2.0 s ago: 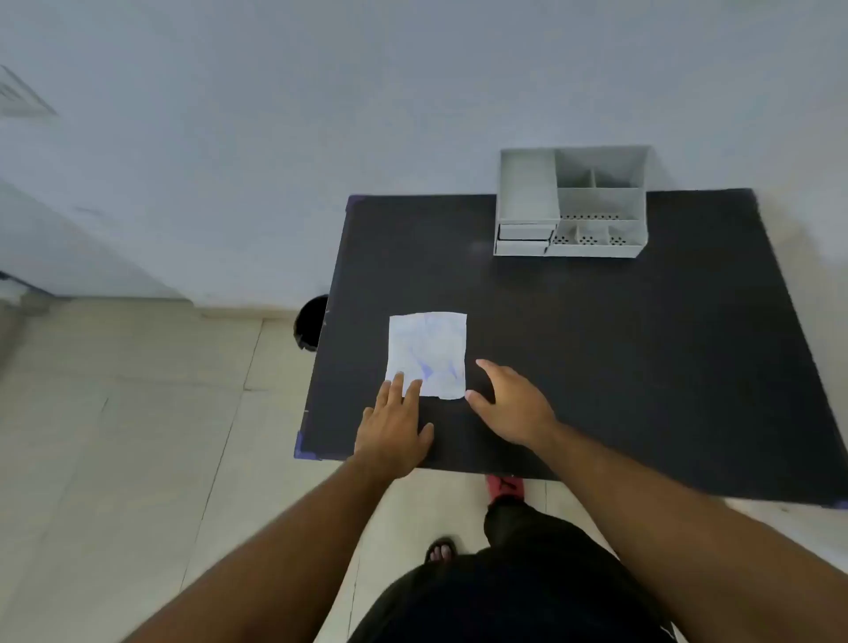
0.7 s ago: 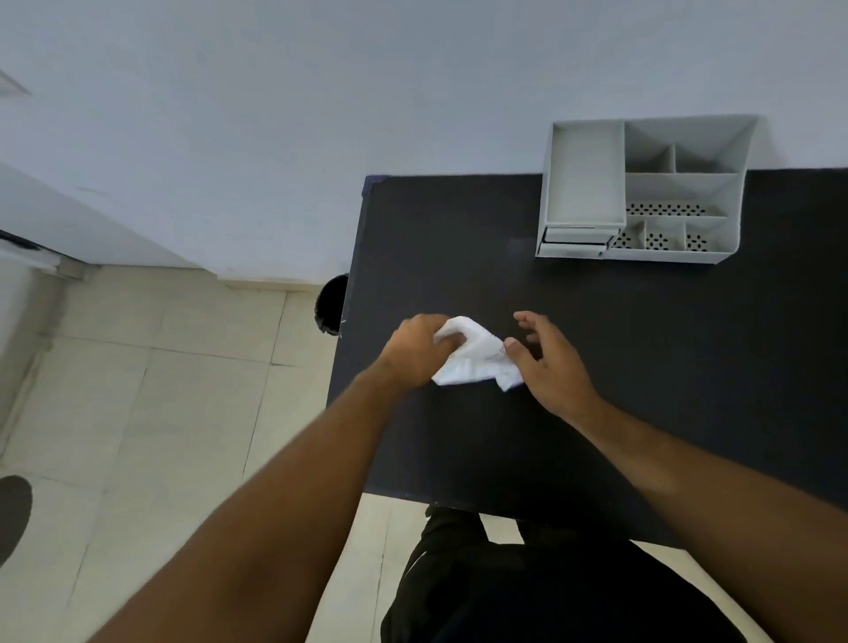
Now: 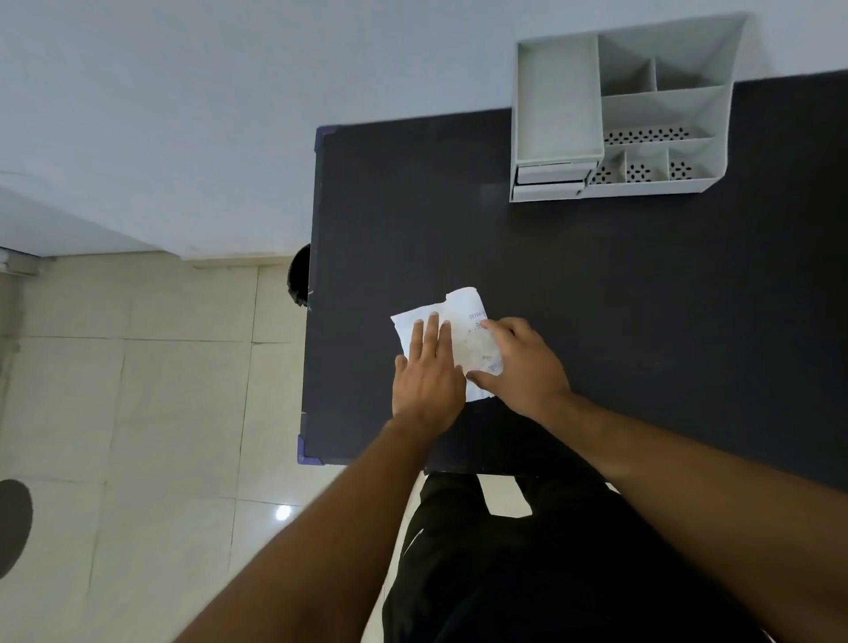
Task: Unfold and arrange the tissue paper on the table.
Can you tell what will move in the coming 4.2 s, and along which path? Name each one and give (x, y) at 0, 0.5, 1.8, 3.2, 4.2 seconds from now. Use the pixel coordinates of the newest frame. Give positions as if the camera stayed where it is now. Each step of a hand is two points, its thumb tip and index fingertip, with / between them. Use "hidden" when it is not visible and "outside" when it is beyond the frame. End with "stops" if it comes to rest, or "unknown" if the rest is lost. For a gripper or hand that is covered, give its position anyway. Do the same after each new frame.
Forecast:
white paper sleeve with blue marks: (450, 334) (443, 339) (441, 342) (462, 350) (450, 319)
left hand: (457, 363)/(441, 320) (463, 369)/(441, 325) (476, 348)/(452, 319) (404, 311)/(410, 316) (394, 344)/(386, 336)
right hand: (468, 372)/(487, 320) (469, 368)/(476, 341) (496, 345)/(489, 347) (501, 308)/(504, 321) (519, 370)/(502, 352)

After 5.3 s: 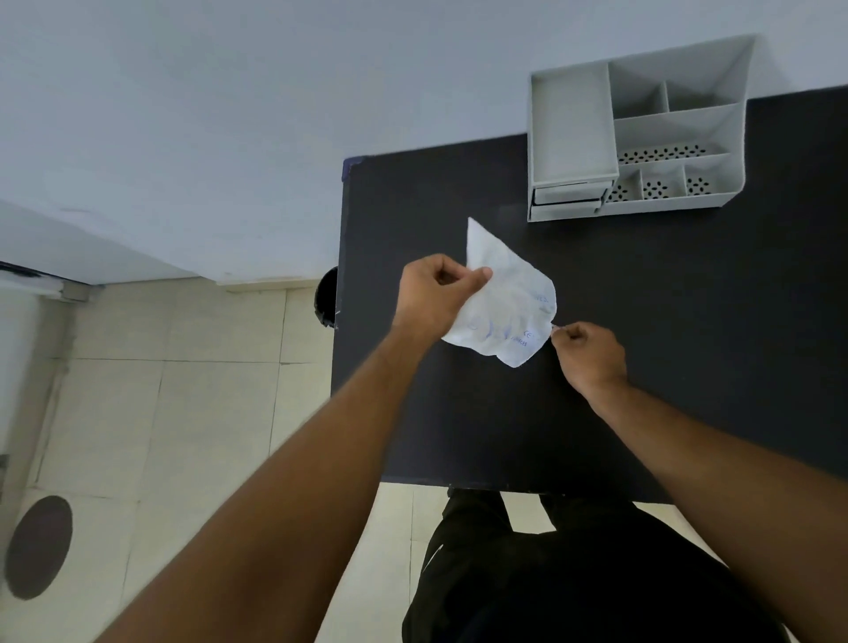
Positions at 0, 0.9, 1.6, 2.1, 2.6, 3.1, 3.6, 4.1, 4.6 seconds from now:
white paper sleeve with blue marks: (501, 302) (486, 337) (463, 341) (473, 337) (465, 328) (470, 323) (468, 326) (464, 328) (460, 329)
left hand: (488, 270)/(466, 285) (434, 299)/(428, 313) (514, 368)/(492, 337) (520, 339)/(513, 329) (507, 336)/(488, 303) (508, 329)/(489, 302) (512, 332)/(489, 304) (507, 367)/(488, 307) (503, 369)/(488, 306)
right hand: (560, 326)/(555, 337) (555, 341)/(552, 353) (530, 349)/(528, 350) (568, 341)/(579, 319) (531, 321)/(538, 322) (555, 308)/(565, 301) (547, 337)/(559, 313) (557, 355)/(571, 317) (555, 357)/(575, 324)

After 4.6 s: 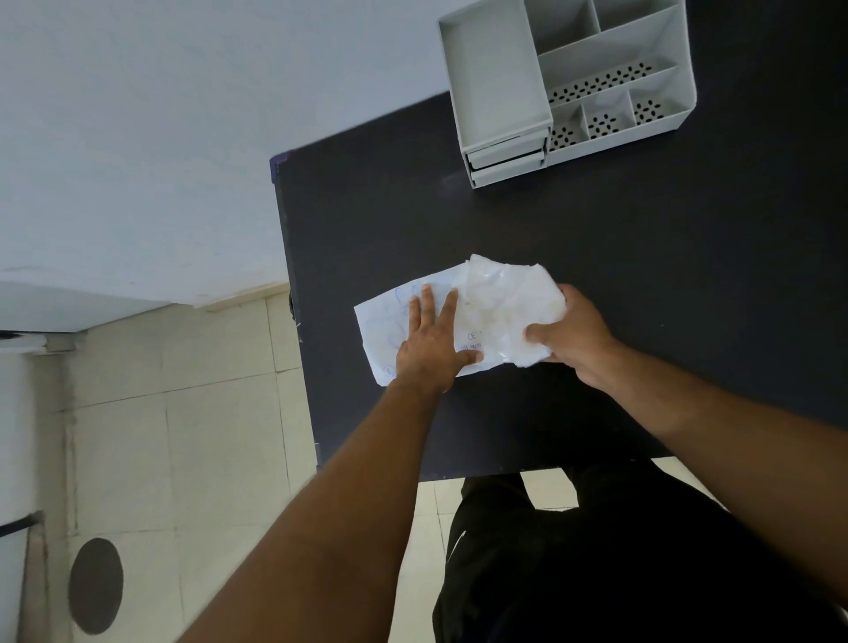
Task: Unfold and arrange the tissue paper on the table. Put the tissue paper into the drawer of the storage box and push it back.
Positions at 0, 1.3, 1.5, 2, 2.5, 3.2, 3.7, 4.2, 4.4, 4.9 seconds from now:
white paper sleeve with blue marks: (415, 326) (427, 340) stops
white folded tissue bundle: (510, 310) (477, 243) (443, 242) (407, 239) (370, 237) (393, 231) (412, 239) (433, 262) (429, 265) (466, 264)
left hand: (476, 352)/(448, 289) (491, 258)/(490, 256) (461, 274)/(445, 258) (425, 274)/(409, 259) (395, 264)/(377, 252) (416, 262)/(394, 243) (427, 275)/(411, 254) (460, 288)/(451, 267) (450, 288)/(434, 270) (471, 285)/(456, 272)
right hand: (523, 333)/(540, 291) (510, 271)/(516, 252) (503, 288)/(510, 265) (498, 263)/(498, 276) (471, 328)/(481, 356) (457, 326)/(461, 329) (472, 287)/(466, 295) (481, 275)/(454, 295) (488, 276)/(476, 285) (481, 294)/(497, 271)

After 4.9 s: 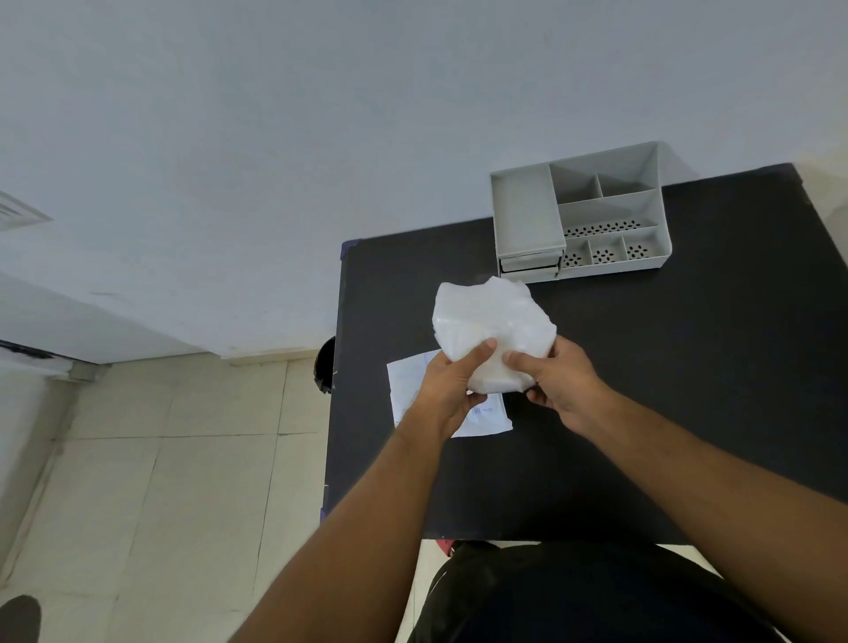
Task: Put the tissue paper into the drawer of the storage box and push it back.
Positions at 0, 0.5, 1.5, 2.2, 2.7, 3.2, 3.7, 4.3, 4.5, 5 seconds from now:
white folded tissue bundle: (493, 331) (459, 318) (438, 306) (443, 300) (464, 305) (521, 310) (527, 312) (541, 307) (541, 301) (538, 299)
gray plastic drawer: (531, 261) (531, 261) (533, 259) (535, 287) (531, 275) stops
left hand: (496, 347)/(482, 340) (469, 330)/(451, 324) (447, 312)/(434, 313) (451, 308)/(434, 303) (467, 319)/(461, 308) (519, 320)/(496, 321) (497, 299)/(486, 310) (521, 292)/(512, 295) (515, 287)/(506, 294) (504, 297)/(502, 298)
right hand: (503, 354)/(516, 340) (517, 318)/(515, 311) (531, 275)/(529, 278) (541, 334)/(534, 344) (531, 328)/(512, 346) (543, 320)/(546, 302) (549, 308)/(556, 277) (560, 308)/(565, 286) (560, 302)/(561, 283) (556, 289)/(568, 280)

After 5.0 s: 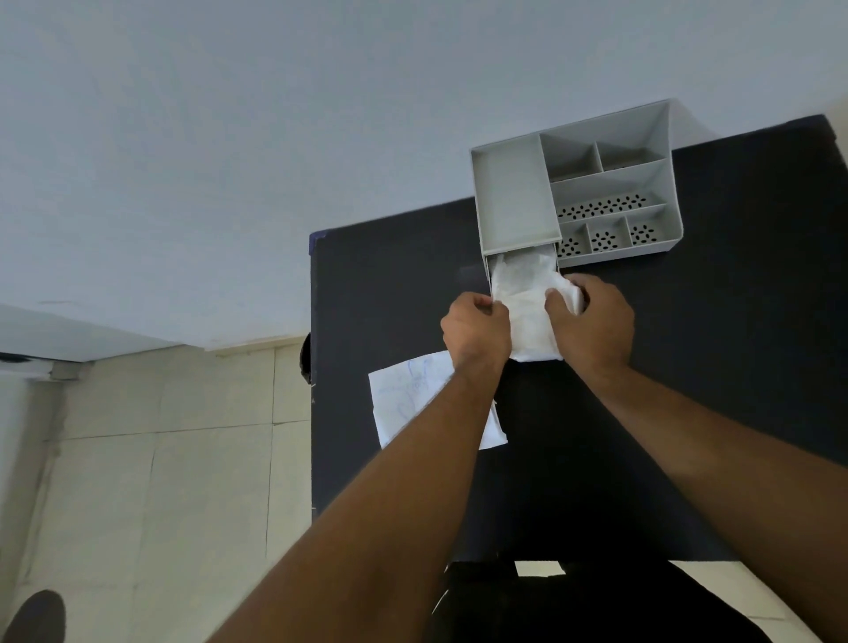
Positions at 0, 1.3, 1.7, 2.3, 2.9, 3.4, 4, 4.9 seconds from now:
white folded tissue bundle: (531, 304) (525, 295) (523, 295) (519, 295) (520, 295) (520, 293) (518, 294) (517, 274)
gray plastic drawer: (527, 296) (527, 296) (527, 296) (527, 296) (527, 296) (527, 296) (527, 296) (508, 285)
left hand: (492, 302)/(491, 302) (529, 324)/(493, 303) (538, 351)/(513, 319) (519, 365)/(502, 304) (507, 356)/(500, 288) (507, 362)/(500, 271) (500, 362)/(503, 268) (501, 335)/(507, 257)
right hand: (551, 293)/(565, 279) (543, 308)/(557, 295) (544, 325)/(540, 312) (535, 361)/(542, 315) (536, 362)/(536, 289) (508, 342)/(515, 278) (512, 307)/(534, 264) (509, 308)/(521, 266)

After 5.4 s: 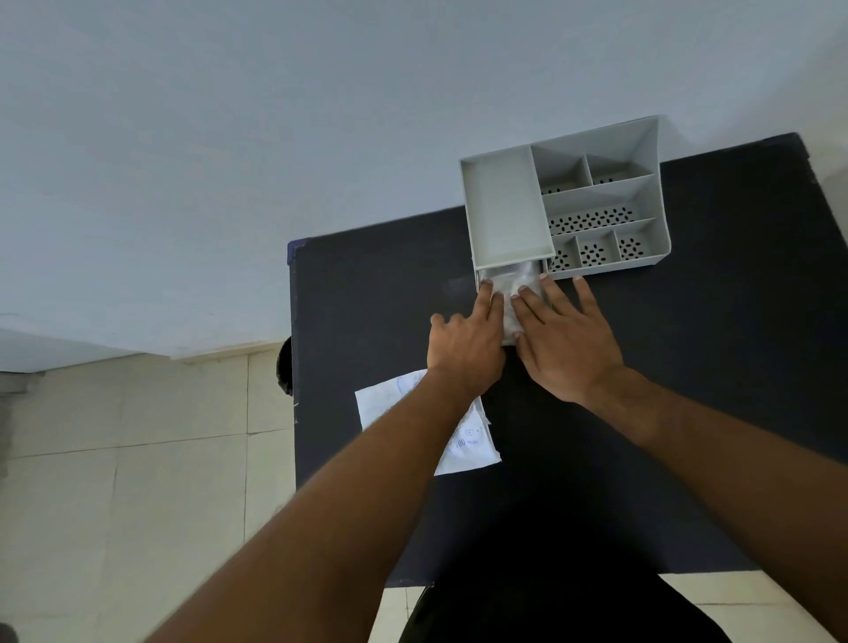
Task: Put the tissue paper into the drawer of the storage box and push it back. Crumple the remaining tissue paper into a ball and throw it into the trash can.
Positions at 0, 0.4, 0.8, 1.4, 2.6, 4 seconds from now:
gray plastic drawer: (511, 304) (511, 302) (512, 303) (512, 298) (513, 285) (508, 270)
left hand: (507, 342)/(497, 287) (502, 338)/(493, 287) (494, 347)/(508, 314) (489, 338)/(492, 313) (481, 321)/(503, 279) (492, 315)/(484, 259)
right hand: (516, 333)/(519, 297) (514, 332)/(516, 292) (527, 347)/(528, 316) (522, 340)/(522, 297) (542, 315)/(525, 275) (516, 302)/(516, 251)

